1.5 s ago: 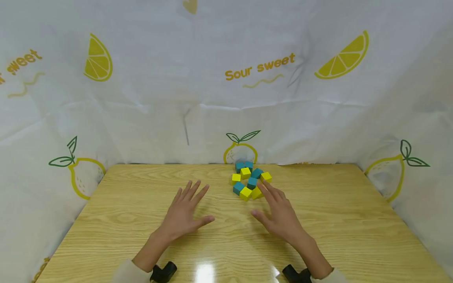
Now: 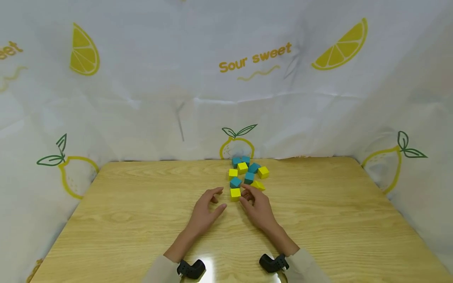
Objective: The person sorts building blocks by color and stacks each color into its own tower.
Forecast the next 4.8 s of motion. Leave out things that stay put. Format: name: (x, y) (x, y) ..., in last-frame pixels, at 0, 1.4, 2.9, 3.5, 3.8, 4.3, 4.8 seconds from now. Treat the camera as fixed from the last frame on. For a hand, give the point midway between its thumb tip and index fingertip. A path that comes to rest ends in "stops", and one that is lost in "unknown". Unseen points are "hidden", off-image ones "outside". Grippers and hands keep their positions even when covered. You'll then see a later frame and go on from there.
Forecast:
yellow cube block: (236, 193) (214, 205) (211, 206) stops
left hand: (229, 198) (216, 206) stops
right hand: (245, 192) (223, 206) (220, 208) (220, 208) (223, 197) (233, 183) (234, 174)

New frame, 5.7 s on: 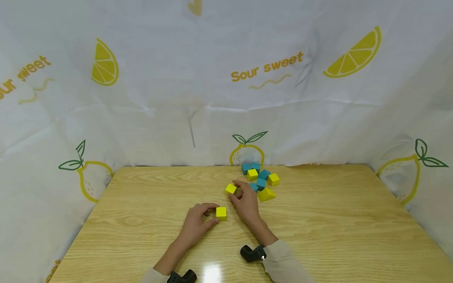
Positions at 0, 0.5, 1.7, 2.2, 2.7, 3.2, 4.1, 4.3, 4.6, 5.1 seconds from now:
yellow cube block: (231, 189) (229, 190) (231, 211) stops
right hand: (236, 188) (233, 191) (236, 213) (235, 214) (235, 213) (244, 201) (285, 179) (284, 179) (281, 178) (279, 178)

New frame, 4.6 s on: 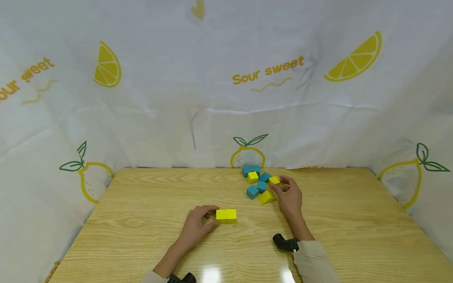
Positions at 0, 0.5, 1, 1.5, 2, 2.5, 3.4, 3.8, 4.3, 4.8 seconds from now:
yellow cube block: (274, 181) (274, 181) (275, 181) (279, 181) (268, 179) (245, 187) (220, 208) stops
right hand: (282, 181) (280, 181) (281, 181) (286, 181) (275, 179) (252, 187) (227, 208) stops

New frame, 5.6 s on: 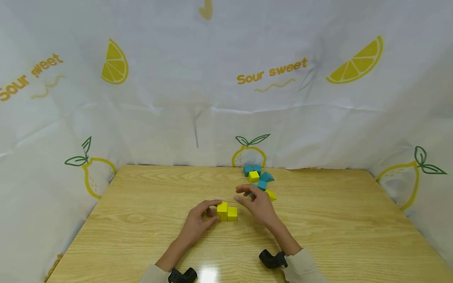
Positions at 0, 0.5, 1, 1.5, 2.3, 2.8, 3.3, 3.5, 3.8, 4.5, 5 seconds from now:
yellow cube block: (253, 177) (253, 177) (253, 177) (253, 176) (253, 177) (253, 177) (255, 175) (255, 178) (249, 187) (237, 204) (233, 208)
right hand: (241, 194) (263, 176) (262, 173) (258, 175) (260, 177) (261, 177) (263, 175) (262, 178) (258, 188) (244, 205) (240, 210)

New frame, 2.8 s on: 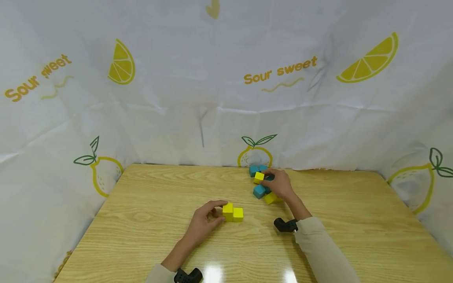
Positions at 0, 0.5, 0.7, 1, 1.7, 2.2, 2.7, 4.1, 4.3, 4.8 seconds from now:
yellow cube block: (259, 178) (261, 176) (261, 179) (256, 188) (243, 206) (239, 210) stops
right hand: (267, 178) (270, 176) (269, 179) (264, 189) (250, 206) (246, 211) (246, 211) (264, 200) (277, 196) (282, 197)

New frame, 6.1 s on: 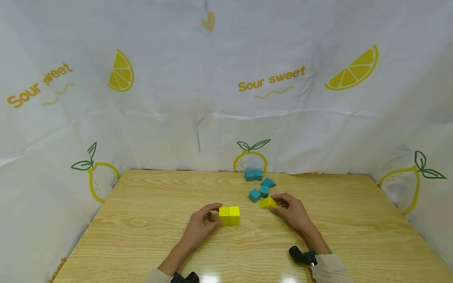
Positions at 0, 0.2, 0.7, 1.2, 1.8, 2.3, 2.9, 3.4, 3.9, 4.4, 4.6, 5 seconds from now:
yellow triangular block: (268, 203) (268, 203) (265, 200) (260, 197) (245, 201) (231, 206) stops
right hand: (276, 204) (276, 204) (274, 202) (268, 199) (253, 204) (240, 207) (235, 211) (235, 211) (236, 211) (236, 211) (236, 211) (238, 208)

